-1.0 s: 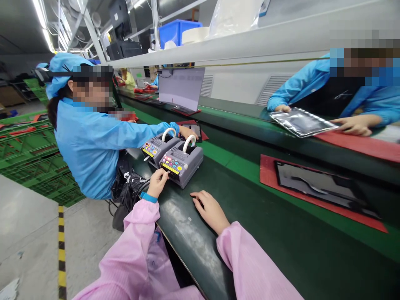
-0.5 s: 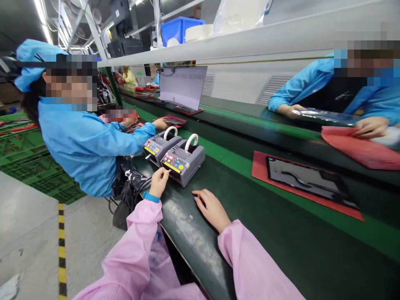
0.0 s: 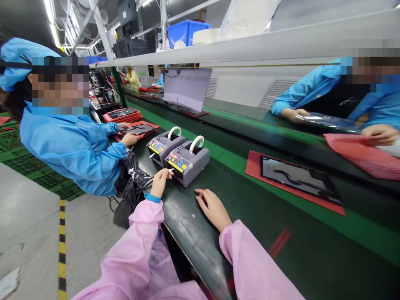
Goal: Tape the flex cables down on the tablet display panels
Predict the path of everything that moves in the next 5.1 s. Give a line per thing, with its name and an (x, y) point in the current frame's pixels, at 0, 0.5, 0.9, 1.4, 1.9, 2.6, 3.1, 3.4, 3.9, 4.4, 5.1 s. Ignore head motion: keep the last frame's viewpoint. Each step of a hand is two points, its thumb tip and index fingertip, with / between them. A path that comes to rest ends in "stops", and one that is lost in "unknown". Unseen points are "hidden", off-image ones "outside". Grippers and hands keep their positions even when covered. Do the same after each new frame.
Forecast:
long white tape strip: (171, 171) (171, 170) (171, 170) (172, 171) (173, 171) (168, 173) (163, 181) (171, 178) (172, 174) stops
left hand: (168, 169)/(171, 175) (159, 170)/(162, 170) (163, 179)/(163, 178) (171, 173)/(169, 170) (175, 171)/(174, 175) (161, 175)/(164, 182) (150, 191)/(153, 200) (152, 191)/(154, 207) (171, 172)/(173, 176) (168, 174)/(173, 180) (167, 173)/(174, 179)
right hand: (199, 197)/(195, 193) (199, 198)/(195, 194) (198, 195)/(195, 186) (180, 175)/(179, 166) (180, 173)/(180, 167) (180, 174)/(180, 167) (181, 174)/(181, 167) (181, 172)/(182, 168) (179, 174)/(183, 164) stops

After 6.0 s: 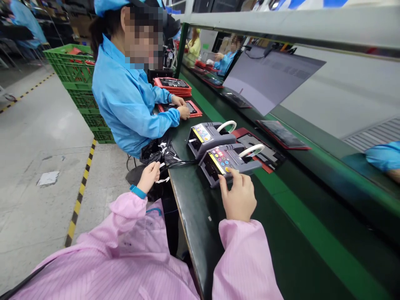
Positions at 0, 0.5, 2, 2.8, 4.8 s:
tablet display panel: hidden hidden hidden outside (292, 298)
red bubble-wrap sleeve: hidden hidden hidden outside (282, 293)
long white tape strip: (161, 166) (154, 167) (183, 186) hidden hidden
left hand: (162, 163)/(155, 171) (157, 164)/(148, 172) (178, 183)/(181, 186) unknown
right hand: (222, 176)/(229, 169) (219, 173)/(230, 166) (187, 189)/(190, 184) (176, 206)/(172, 192) outside

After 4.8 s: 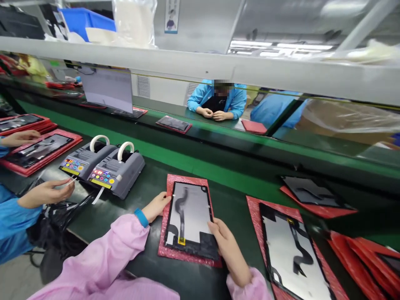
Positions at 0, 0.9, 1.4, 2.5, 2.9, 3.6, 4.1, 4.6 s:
tablet display panel: (191, 218) (185, 212) stops
tablet display panel: (311, 192) (311, 192) (311, 192) (311, 192) (311, 192) (311, 192) (311, 192) (237, 163)
red bubble-wrap sleeve: (316, 203) (316, 203) (316, 203) (316, 203) (316, 203) (316, 203) (316, 203) (236, 177)
short white tape strip: (98, 196) (97, 192) (31, 175) (176, 205) (179, 200) hidden hidden hidden
left hand: (174, 195)/(172, 195) (89, 195)/(89, 207) (74, 177)/(62, 176) (163, 223)/(175, 210) (162, 221)/(173, 206) (172, 199)/(179, 195) (187, 208)/(188, 196) (191, 210)/(194, 202)

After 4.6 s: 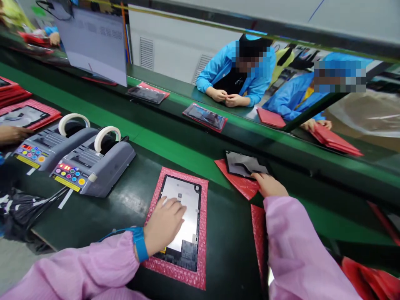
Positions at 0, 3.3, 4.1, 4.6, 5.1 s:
tablet display panel: (248, 166) (174, 221) stops
red bubble-wrap sleeve: (241, 179) (173, 226) stops
short white tape strip: (65, 198) (3, 173) (154, 235) (173, 215) (166, 212)
left hand: (183, 221)/(188, 209) (27, 167)/(31, 176) (155, 261)/(161, 262) (149, 227)/(155, 209) (149, 227)/(165, 217)
right hand: (259, 184)/(250, 177) (202, 214)/(210, 193) (153, 249)/(156, 239) (174, 210)/(177, 212) (166, 203)/(168, 209)

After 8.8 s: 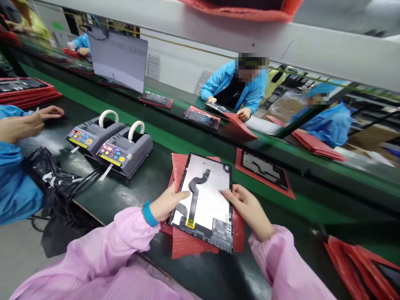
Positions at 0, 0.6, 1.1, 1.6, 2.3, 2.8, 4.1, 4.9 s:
tablet display panel: (203, 201) (193, 193) stops
red bubble-wrap sleeve: (201, 208) (191, 202) stops
tablet display panel: (265, 169) (265, 169) (265, 169) (265, 169) (265, 169) (265, 169) (265, 169) (207, 136)
red bubble-wrap sleeve: (264, 172) (264, 172) (264, 172) (264, 172) (264, 172) (264, 172) (264, 172) (203, 136)
short white tape strip: (106, 172) (106, 173) (56, 147) (181, 195) (185, 184) (187, 180) hidden hidden
left hand: (194, 192)/(192, 178) (114, 178)/(117, 181) (77, 146)/(65, 148) (181, 207)/(189, 207) (171, 192)/(176, 178) (176, 194)/(186, 183) (190, 184)/(198, 178) (205, 169)/(207, 169)
right hand: (222, 189)/(227, 193) (217, 195)/(220, 195) (217, 198)/(218, 196) (185, 194)/(185, 198) (186, 180)/(188, 185) (191, 174)/(198, 172) (197, 176)/(199, 182) (220, 154)/(217, 153)

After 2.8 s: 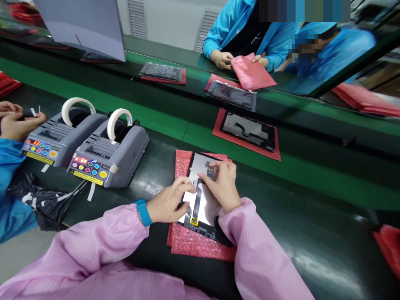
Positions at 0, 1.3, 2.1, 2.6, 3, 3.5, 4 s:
tablet display panel: (248, 131) (248, 131) (218, 117) (234, 169) (214, 208) (210, 206) (210, 206)
red bubble-wrap sleeve: (247, 134) (247, 134) (213, 120) (226, 176) (208, 213) stops
short white tape strip: (91, 192) (91, 192) (91, 192) (91, 192) (91, 192) (90, 192) (17, 169)
left hand: (185, 203)/(196, 190) (201, 186)/(211, 177) (221, 169)/(223, 166) (212, 175)/(212, 159) (184, 187)/(183, 184) (100, 199)/(112, 193) (38, 162)/(28, 169)
right hand: (201, 172)/(210, 166) (209, 172)/(212, 178) (236, 138)/(232, 135) (266, 174)/(255, 175) (230, 202)/(230, 197) unknown

